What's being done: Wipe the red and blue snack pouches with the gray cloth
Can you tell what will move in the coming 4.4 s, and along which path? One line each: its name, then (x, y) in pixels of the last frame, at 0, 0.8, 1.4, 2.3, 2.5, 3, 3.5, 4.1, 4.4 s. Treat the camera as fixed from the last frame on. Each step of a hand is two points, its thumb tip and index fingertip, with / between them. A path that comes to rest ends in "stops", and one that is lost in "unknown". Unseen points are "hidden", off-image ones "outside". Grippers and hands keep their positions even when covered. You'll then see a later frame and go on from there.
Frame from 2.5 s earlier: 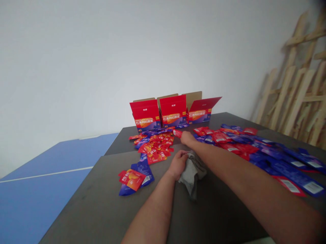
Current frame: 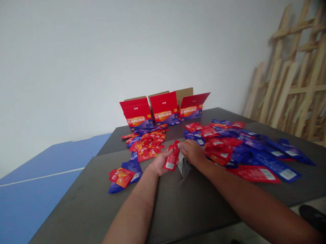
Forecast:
gray cloth: (184, 167) (180, 168) (176, 178) (176, 164) (178, 162) (171, 176) (176, 163) (175, 175) (178, 177)
red snack pouch: (172, 157) (172, 158) (167, 152) (171, 155) (169, 153) (172, 149) (171, 153) (165, 151) (166, 152)
left hand: (173, 151)/(177, 149) (174, 150)/(180, 149) (165, 145)/(175, 146) (173, 148)/(182, 153) (167, 145)/(177, 150) (172, 149)/(177, 153) (173, 149)/(180, 152) (164, 146)/(167, 141) (166, 146)/(168, 141)
right hand: (181, 147)/(179, 145) (179, 151)/(174, 148) (173, 164)/(168, 163) (180, 144)/(178, 141) (181, 144)/(179, 141) (170, 159)/(166, 158) (181, 144)/(179, 141) (175, 156)/(171, 154) (175, 159)/(172, 159)

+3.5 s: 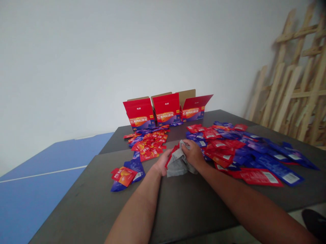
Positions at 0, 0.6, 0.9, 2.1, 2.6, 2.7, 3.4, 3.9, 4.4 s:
gray cloth: (178, 163) (177, 175) (179, 177) (178, 181) (181, 174) (180, 168) (177, 180) (178, 167) (175, 176)
left hand: (175, 150)/(182, 153) (166, 146)/(169, 142) (168, 146)/(170, 141) (169, 145)/(178, 148) (174, 148)/(182, 152) (174, 148)/(183, 152) (171, 146)/(179, 150) (174, 148)/(183, 152) (173, 146)/(181, 154)
right hand: (183, 144)/(181, 142) (177, 156)/(173, 155) (177, 160)/(174, 160) (172, 163)/(170, 163) (178, 151)/(176, 150) (181, 148)/(179, 147) (172, 161)/(170, 161) (180, 147)/(179, 146) (173, 158)/(170, 158)

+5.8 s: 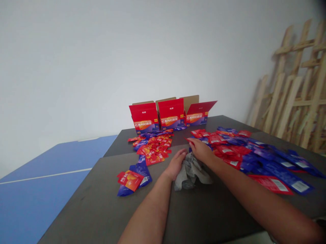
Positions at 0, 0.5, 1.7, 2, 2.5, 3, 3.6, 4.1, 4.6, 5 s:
gray cloth: (191, 173) (191, 173) (191, 173) (191, 173) (188, 171) (187, 176) (190, 168) (185, 174) (188, 167) (183, 184)
red snack pouch: hidden hidden (177, 144) (177, 154) (170, 153) (177, 159) (177, 157) (177, 161) (176, 157) (177, 152)
left hand: (185, 154)/(186, 150) (188, 157)/(189, 152) (173, 148)/(178, 147) (171, 146)/(182, 148) (164, 145)/(174, 144) (178, 152)/(184, 151) (177, 156)/(183, 153) (179, 151)/(185, 157) (176, 150)/(183, 151) (174, 148)/(183, 150)
right hand: (191, 143)/(186, 138) (185, 148)/(184, 144) (180, 129)/(178, 131) (185, 143)/(183, 140) (189, 162)/(186, 155) (185, 163)/(179, 159) (189, 157)/(183, 152) (181, 160)/(177, 155) (189, 151)/(186, 146) (177, 168)/(172, 165)

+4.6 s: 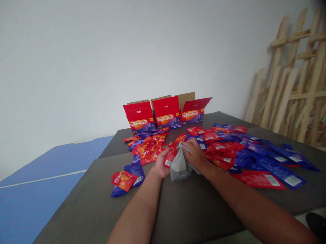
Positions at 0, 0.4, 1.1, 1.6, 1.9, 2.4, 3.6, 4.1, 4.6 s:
gray cloth: (180, 165) (174, 183) (180, 169) (180, 162) (178, 174) (181, 173) (181, 179) (185, 168) (180, 185)
red snack pouch: (171, 156) (172, 150) (172, 161) (166, 152) (166, 153) (172, 155) (171, 158) (173, 162) (171, 154)
left hand: (170, 149)/(177, 149) (168, 147)/(178, 148) (175, 151)/(185, 153) (167, 149)/(169, 145) (166, 148)/(169, 144) (173, 149)/(176, 149) (171, 148)/(181, 151) (175, 151)/(184, 154) (169, 147)/(179, 151)
right hand: (183, 150)/(180, 145) (171, 167)/(166, 164) (180, 150)/(178, 145) (184, 147)/(182, 142) (178, 161)/(172, 158) (179, 159)/(174, 155) (176, 160)/(171, 157) (183, 147)/(181, 144) (173, 169)/(168, 165)

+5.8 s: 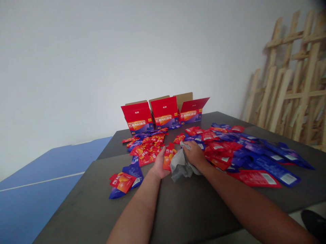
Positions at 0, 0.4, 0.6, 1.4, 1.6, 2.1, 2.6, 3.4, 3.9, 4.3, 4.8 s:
gray cloth: (181, 165) (178, 185) (177, 183) (176, 174) stops
red snack pouch: (169, 157) (167, 154) (169, 152) (166, 153) (166, 150) (172, 146) (192, 131) (179, 133) stops
red snack pouch: hidden hidden hidden hidden hidden hidden hidden (141, 151) (140, 151) (142, 143) (174, 158)
left hand: (167, 147)/(177, 150) (165, 150)/(171, 147) (169, 150)/(174, 150) (160, 148)/(161, 147) (161, 147)/(160, 145) (171, 148)/(170, 148) (176, 152)/(177, 150) (180, 155)/(181, 152) (174, 154)/(177, 153) (175, 151)/(178, 151) (170, 156)/(177, 151)
right hand: (183, 146)/(182, 144) (172, 168)/(167, 166) (172, 166)/(167, 163) (175, 160)/(173, 150) (174, 161)/(173, 154) (180, 148)/(180, 150) (198, 136)/(196, 136) (156, 161)/(153, 151) (147, 157)/(142, 152) (152, 144)/(149, 141) (183, 152)/(177, 145)

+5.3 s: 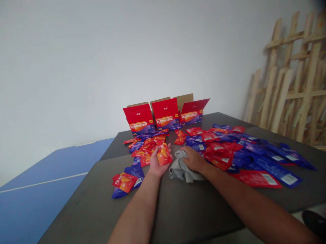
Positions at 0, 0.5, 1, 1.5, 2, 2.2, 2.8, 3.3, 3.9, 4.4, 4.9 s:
gray cloth: (182, 169) (179, 175) (185, 167) (184, 162) (179, 173) (180, 173) (182, 172) (184, 167) (184, 163) (178, 174) (184, 162)
red snack pouch: (164, 155) (167, 157) (171, 162) (170, 158) (168, 157) (169, 158) (171, 161) (173, 163) (170, 159) (170, 157) (172, 162)
left hand: (160, 147)/(168, 144) (167, 149)/(173, 145) (173, 152)/(178, 152) (169, 151)/(175, 149) (168, 150)/(175, 147) (170, 151)/(176, 148) (172, 151)/(179, 150) (176, 161)/(179, 154) (170, 153)/(175, 148) (170, 149)/(179, 154) (173, 151)/(179, 155)
right hand: (184, 158)/(179, 152) (180, 169)/(170, 165) (183, 157)/(175, 152) (186, 156)/(178, 150) (175, 171)/(169, 164) (177, 169)/(171, 165) (178, 165)/(172, 162) (181, 158)/(176, 153) (183, 155)/(180, 148) (177, 168)/(168, 163) (183, 153)/(180, 148)

